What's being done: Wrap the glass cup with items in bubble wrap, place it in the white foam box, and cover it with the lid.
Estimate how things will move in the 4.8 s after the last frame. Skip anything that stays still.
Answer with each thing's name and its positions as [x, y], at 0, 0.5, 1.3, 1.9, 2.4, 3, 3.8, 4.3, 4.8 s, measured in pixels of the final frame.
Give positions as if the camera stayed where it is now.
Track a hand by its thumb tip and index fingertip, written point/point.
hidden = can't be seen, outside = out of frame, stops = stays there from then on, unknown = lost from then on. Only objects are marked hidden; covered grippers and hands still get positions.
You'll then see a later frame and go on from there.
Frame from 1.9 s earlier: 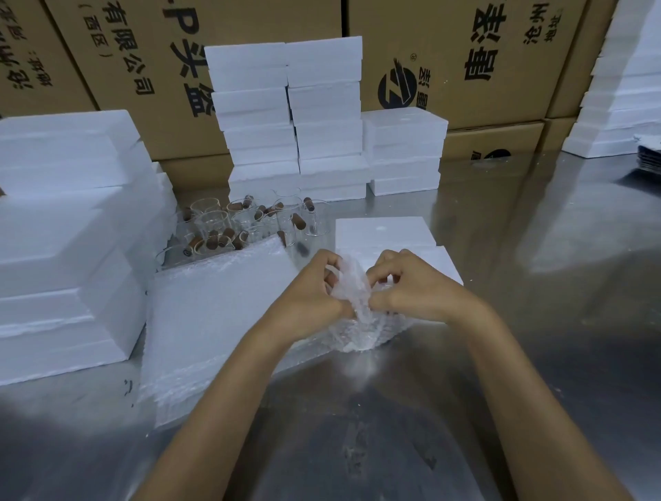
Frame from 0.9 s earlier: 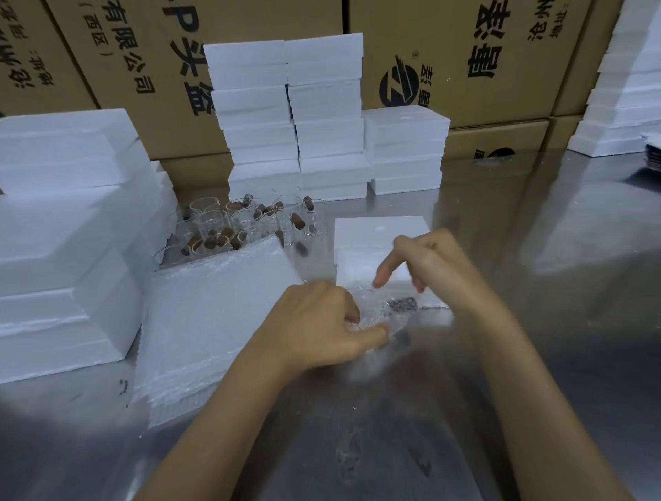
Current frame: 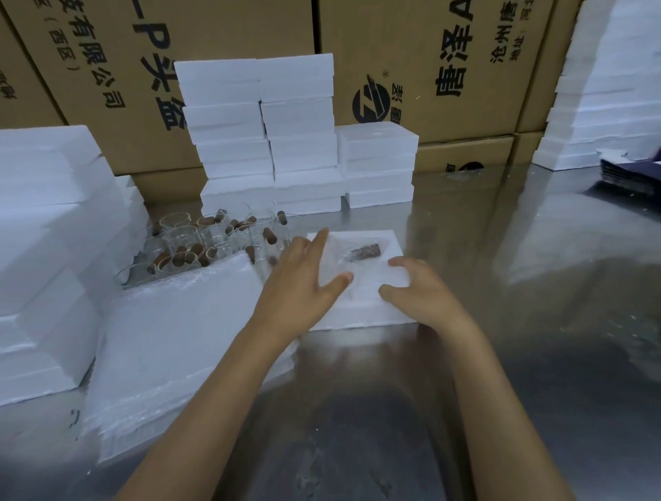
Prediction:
glass cup with wooden handle: [337, 263] [343, 279] hidden hidden hidden hidden hidden hidden hidden
bubble wrap sheet: [341, 260] [346, 277] hidden hidden hidden hidden hidden hidden hidden
white foam box base: [359, 302] [369, 299] [358, 310] [358, 310] [353, 291] [125, 214] outside outside outside
white foam lid: [362, 241] [362, 241] [357, 258] [356, 268] [349, 246] [120, 154] outside outside outside
left hand: [350, 272]/[326, 226] [355, 283]/[329, 246] [316, 233]/[299, 222] [315, 251]/[299, 247] [303, 240]/[305, 228] outside outside [229, 149]/[232, 135] [343, 165]/[328, 154]
right hand: [381, 286]/[387, 260] [383, 279]/[384, 262] [416, 242]/[425, 249] [408, 251]/[424, 274] [396, 235]/[396, 250] [141, 132]/[184, 179] [15, 128]/[73, 179] [232, 186]/[239, 198] [411, 170]/[418, 165]

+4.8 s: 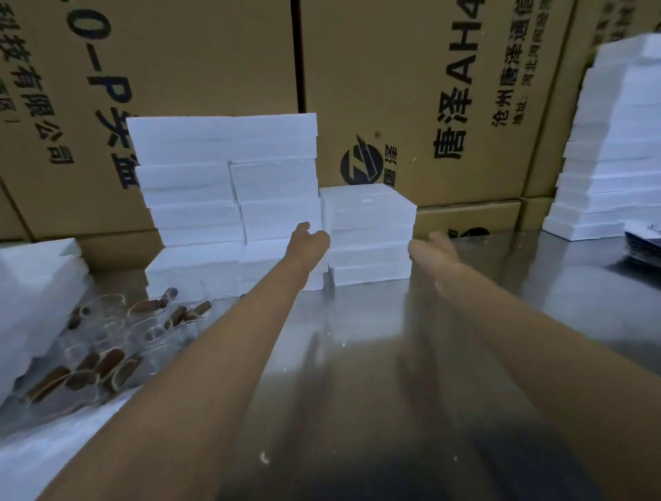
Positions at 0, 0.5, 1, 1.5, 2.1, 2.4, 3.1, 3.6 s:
glass cup with wooden handle: [246, 323] [246, 323] [246, 323] [246, 323] [246, 323] [246, 323] [246, 323] [269, 349]
white foam box base: [369, 233] [373, 236] [359, 344] outside [352, 461] stops
white foam lid: [368, 205] [372, 205] [359, 297] [344, 429] [341, 379] [305, 377] stops
left hand: [324, 241]/[308, 224] [333, 248]/[342, 234] [282, 342]/[295, 318] [243, 466]/[245, 474] [265, 396]/[253, 359] [130, 428]/[154, 394] [155, 441]/[167, 410] [150, 444]/[154, 422]
right hand: [409, 249]/[417, 241] [410, 246]/[401, 222] [431, 351]/[421, 318] [442, 495]/[431, 480] [406, 386]/[406, 404] [305, 401]/[309, 361] [264, 329]/[260, 324] [272, 340]/[284, 303]

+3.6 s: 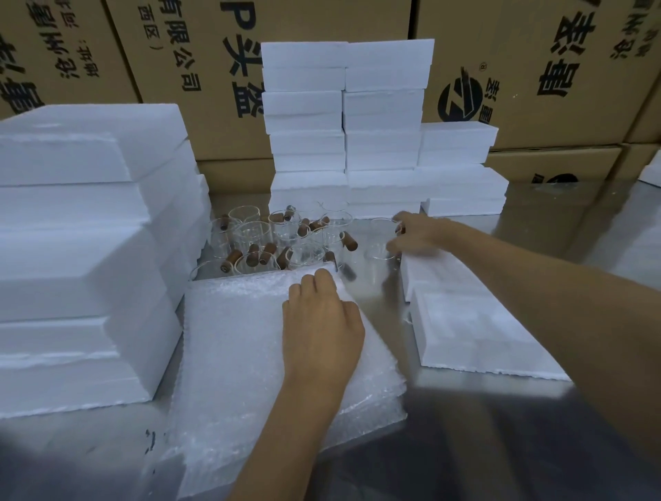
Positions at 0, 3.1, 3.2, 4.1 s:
glass cup with wooden handle: [381, 258] hidden [386, 303] [379, 306]
bubble wrap sheet: [258, 346] [421, 301] [414, 308] [419, 305]
left hand: [338, 295]/[333, 284] [370, 248]/[354, 226] [382, 251]/[358, 228] [382, 271]/[352, 243]

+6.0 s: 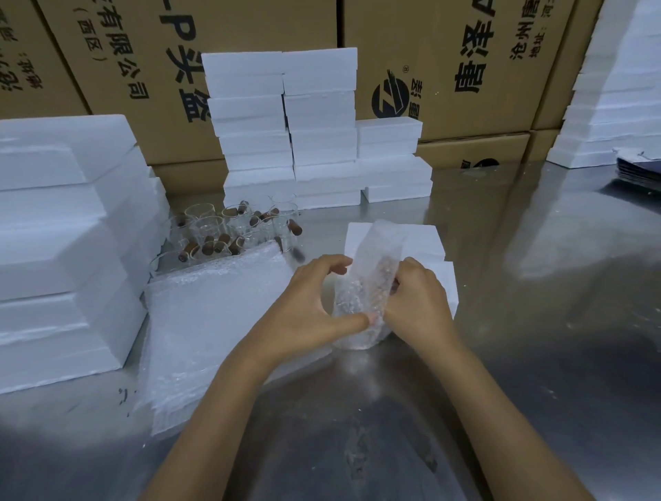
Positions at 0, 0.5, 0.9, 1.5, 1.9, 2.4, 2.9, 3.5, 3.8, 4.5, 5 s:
glass cup with wooden handle: [362, 308] [364, 313] [354, 315] [371, 316] [375, 317] [364, 294] [373, 271] [371, 272] [371, 272] hidden hidden
bubble wrap sheet: [369, 284] [364, 299] [354, 313] [374, 316] [380, 315] [370, 290] [379, 269] [375, 270] [375, 270] hidden hidden
white foam box base: [444, 287] [444, 287] [444, 287] [444, 287] [444, 287] [403, 297] [398, 295] [393, 297] [393, 297] [393, 297] [389, 304]
white foam lid: [411, 241] [411, 241] [411, 241] [411, 241] [411, 241] [411, 241] [411, 241] [414, 233] [415, 216] [397, 259] [392, 263]
left hand: [373, 318]/[356, 261] [351, 300]/[341, 284] [342, 289]/[345, 290] [376, 321]/[361, 321] [390, 334]/[379, 309] [371, 304]/[359, 291] [374, 287]/[377, 246] [350, 230]/[349, 219] [337, 218]/[344, 205] [336, 244]/[338, 238] [336, 253]/[338, 245]
right hand: [372, 282]/[387, 295] [402, 258]/[376, 248] [370, 292]/[372, 317] [392, 278]/[377, 300] [412, 265]/[385, 270] [420, 281]/[420, 259] [419, 280]/[418, 257] [444, 244]/[458, 234] [459, 227]/[459, 216] [434, 250]/[440, 247] [438, 249]/[432, 256]

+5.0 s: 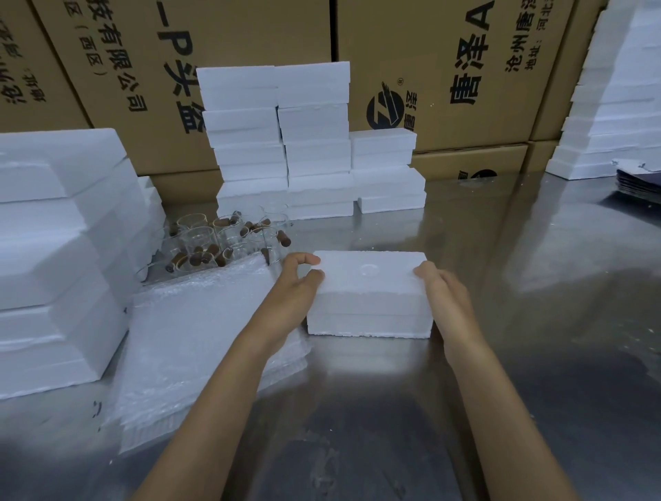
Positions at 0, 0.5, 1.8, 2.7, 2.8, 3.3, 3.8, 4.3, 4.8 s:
white foam box base: [369, 320] [312, 284] outside [14, 251] stops
white foam lid: [368, 279] [319, 239] outside [62, 169] stops
white foam box base: [393, 202] [393, 202] [393, 202] [393, 202] [393, 202] [393, 200] [406, 214] [403, 268] [391, 313]
white foam lid: [390, 182] [390, 182] [390, 182] [390, 182] [390, 182] [392, 180] [406, 191] [402, 235] [380, 259]
left hand: [317, 267]/[320, 258] [274, 227]/[257, 204] outside [368, 237]/[356, 222] [377, 242]/[365, 230] [369, 207]/[365, 202] [376, 223]/[370, 203] [360, 262]/[354, 246] [341, 275]/[316, 263]
right hand: [421, 264]/[415, 271] [367, 241]/[366, 236] outside/[81, 184] [403, 242]/[402, 241] [423, 242]/[440, 235] [427, 210]/[444, 188] [438, 224]/[451, 201] [457, 272]/[446, 247] [459, 302]/[435, 273]

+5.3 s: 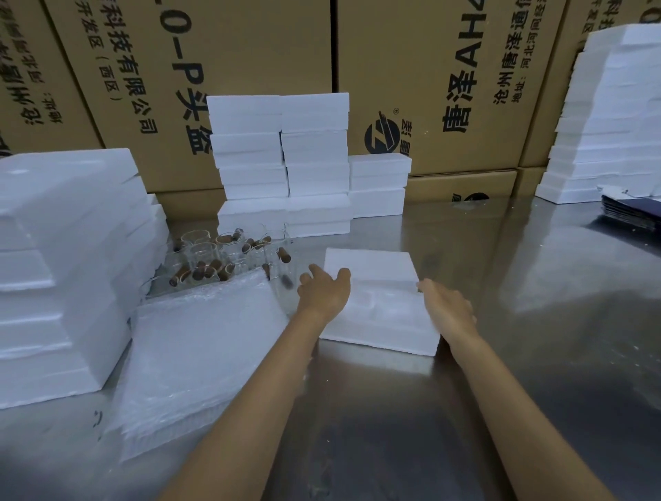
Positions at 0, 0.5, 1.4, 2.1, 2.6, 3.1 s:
white foam box base: [380, 323] [396, 317] stops
glass cup with wooden handle: [276, 255] [276, 255] [293, 237] [297, 286] [309, 282] [299, 280]
bubble wrap sheet: [207, 351] [207, 351] [209, 345] [244, 268] [266, 245] [274, 259]
left hand: [342, 269]/[312, 265] [258, 302]/[255, 301] [247, 285]/[258, 290] [291, 260]/[305, 259] [303, 269]/[314, 255] [292, 262]/[231, 221]
right hand: [427, 281]/[416, 284] [300, 268]/[294, 264] [303, 243]/[304, 259] [314, 295]/[308, 300] [332, 284]/[322, 296] [319, 282]/[309, 278]

